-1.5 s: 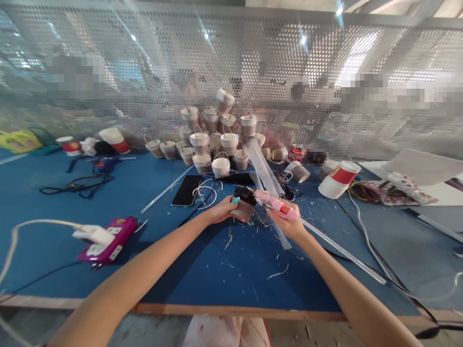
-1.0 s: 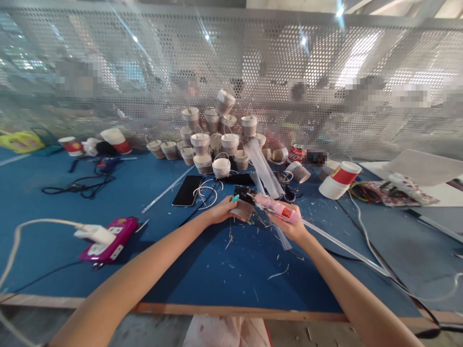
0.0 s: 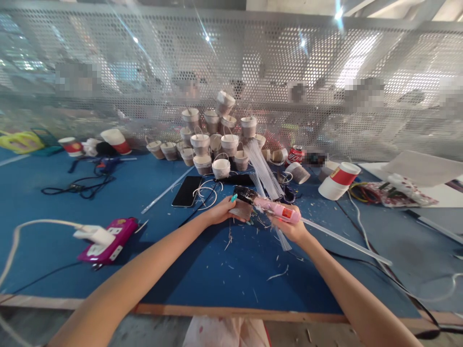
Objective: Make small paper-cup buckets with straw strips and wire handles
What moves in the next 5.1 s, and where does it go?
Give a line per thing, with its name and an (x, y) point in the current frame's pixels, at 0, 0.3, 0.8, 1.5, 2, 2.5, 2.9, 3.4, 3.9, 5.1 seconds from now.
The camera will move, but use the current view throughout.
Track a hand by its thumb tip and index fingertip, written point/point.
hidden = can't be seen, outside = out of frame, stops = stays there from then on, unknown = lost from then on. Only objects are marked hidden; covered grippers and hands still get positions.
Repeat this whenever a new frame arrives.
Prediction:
pink hot glue gun: (277, 209) (281, 207) (280, 208) (276, 210) (299, 190) (340, 216) (342, 229) stops
straw-wrapped paper cup with black rim: (243, 204) (244, 205) (243, 205) (243, 205) (244, 202) (231, 192) (231, 195) (241, 201) (245, 204) (246, 204)
translucent white strip: (279, 229) (279, 229) (279, 229) (279, 229) (279, 229) (279, 229) (267, 224) (296, 211) (283, 223) (266, 220)
left hand: (235, 202)/(250, 207) (237, 204)/(251, 207) (236, 203)/(251, 207) (237, 205)/(251, 209) (241, 206)/(246, 199) (242, 203)/(228, 182) (237, 208)/(229, 183) (242, 217)/(243, 192) (245, 223)/(234, 179) (245, 216)/(248, 199)
right hand: (268, 216)/(272, 222) (270, 214)/(271, 218) (268, 215)/(272, 220) (266, 214)/(270, 220) (298, 197)/(301, 200) (334, 207)/(344, 206) (256, 197)/(260, 198) (281, 186)/(282, 185) (267, 200)/(273, 210) (259, 208)/(269, 212)

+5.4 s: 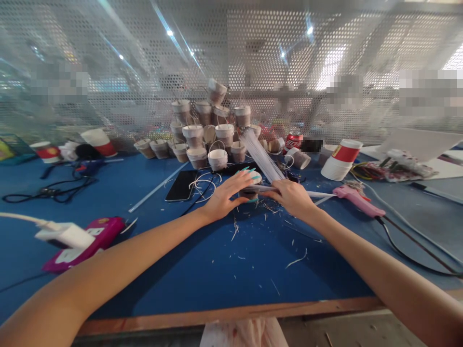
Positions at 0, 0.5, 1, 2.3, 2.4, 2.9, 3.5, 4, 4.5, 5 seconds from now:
straw-wrapped paper cup with black rim: (250, 187) (250, 188) (249, 188) (254, 192) (255, 192) (255, 193) (254, 193) (255, 191) (256, 194) (255, 196)
translucent white strip: (279, 190) (270, 190) (268, 188) (266, 193) (267, 193) (266, 193) (264, 194) (264, 192) (264, 195) (260, 196)
left hand: (248, 199)/(255, 180) (243, 191)/(251, 184) (244, 187)/(248, 185) (252, 198)/(262, 182) (254, 203)/(261, 180) (253, 203)/(260, 177) (250, 202)/(259, 175) (248, 203)/(258, 182) (250, 187)/(258, 179) (248, 179)/(259, 170)
right hand: (264, 191)/(274, 195) (264, 189)/(273, 195) (267, 184)/(272, 194) (265, 189)/(274, 199) (266, 189)/(274, 199) (266, 190)/(274, 199) (266, 189)/(273, 199) (266, 190)/(274, 197) (266, 192)/(276, 201) (269, 192)/(273, 205)

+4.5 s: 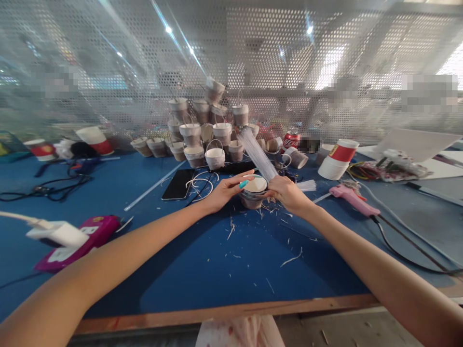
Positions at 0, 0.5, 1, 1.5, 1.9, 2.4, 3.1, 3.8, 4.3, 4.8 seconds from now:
straw-wrapped paper cup with black rim: (252, 193) (251, 195) (249, 196) (245, 197) (243, 197) (242, 198) (254, 187) (246, 183) stops
translucent white strip: (260, 194) (256, 195) (254, 193) (250, 193) (248, 194) (247, 195) (255, 186) (252, 179) stops
left hand: (247, 186)/(255, 178) (244, 178)/(256, 169) (241, 176)/(249, 165) (240, 173)/(252, 168) (241, 173)/(253, 166) (244, 176)/(255, 167) (260, 212)/(255, 179) (255, 200)/(254, 186) (248, 198)/(253, 187) (241, 198)/(254, 191)
right hand: (262, 191)/(272, 200) (265, 191)/(270, 204) (260, 192)/(268, 206) (256, 194)/(269, 203) (256, 197)/(261, 182) (251, 201)/(251, 200) (259, 189)/(262, 193) (264, 184)/(273, 168) (266, 181)/(268, 190) (268, 181)/(270, 186)

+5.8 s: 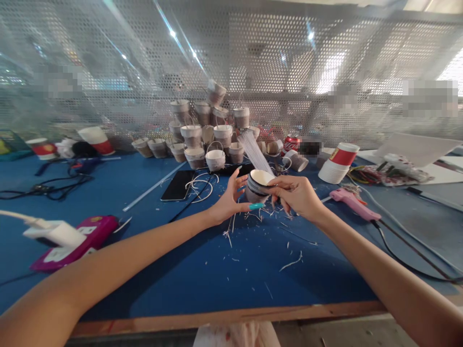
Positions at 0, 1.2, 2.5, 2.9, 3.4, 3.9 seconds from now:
straw-wrapped paper cup with black rim: (258, 188) (246, 192) (250, 198) (250, 199) (249, 200) (247, 208)
translucent white strip: (258, 188) (254, 187) (254, 191) (253, 193) (251, 194) (247, 202)
left hand: (255, 207)/(244, 168) (255, 204)/(256, 188) (251, 212)/(257, 190) (248, 214)/(260, 192) (246, 215)/(260, 198) (238, 218)/(254, 209)
right hand: (266, 189)/(265, 190) (272, 180)/(274, 185) (270, 179)/(274, 188) (267, 181)/(278, 188) (263, 184)/(280, 192) (257, 194)/(244, 185)

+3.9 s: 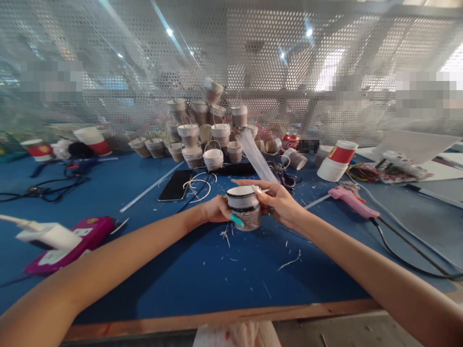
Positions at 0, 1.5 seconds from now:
straw-wrapped paper cup with black rim: (245, 207) (255, 198)
translucent white strip: (245, 201) (253, 192)
left hand: (235, 217)/(252, 209) (256, 211)/(254, 207)
right hand: (254, 194)/(241, 184) (248, 198)/(250, 169)

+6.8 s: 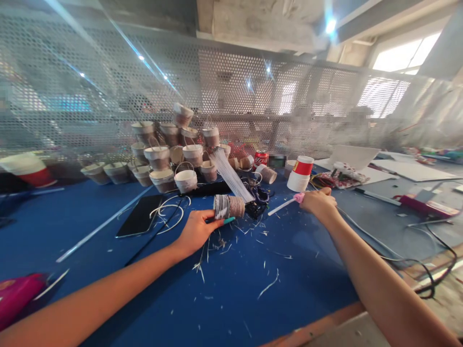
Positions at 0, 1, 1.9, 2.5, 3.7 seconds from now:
pink hot glue gun: (304, 199) (257, 200) stops
straw-wrapped paper cup with black rim: (229, 207) (219, 203) stops
right hand: (303, 204)/(308, 197) (248, 213)/(255, 222) (245, 218)/(248, 220) (245, 219)/(259, 224) (246, 217)/(246, 217)

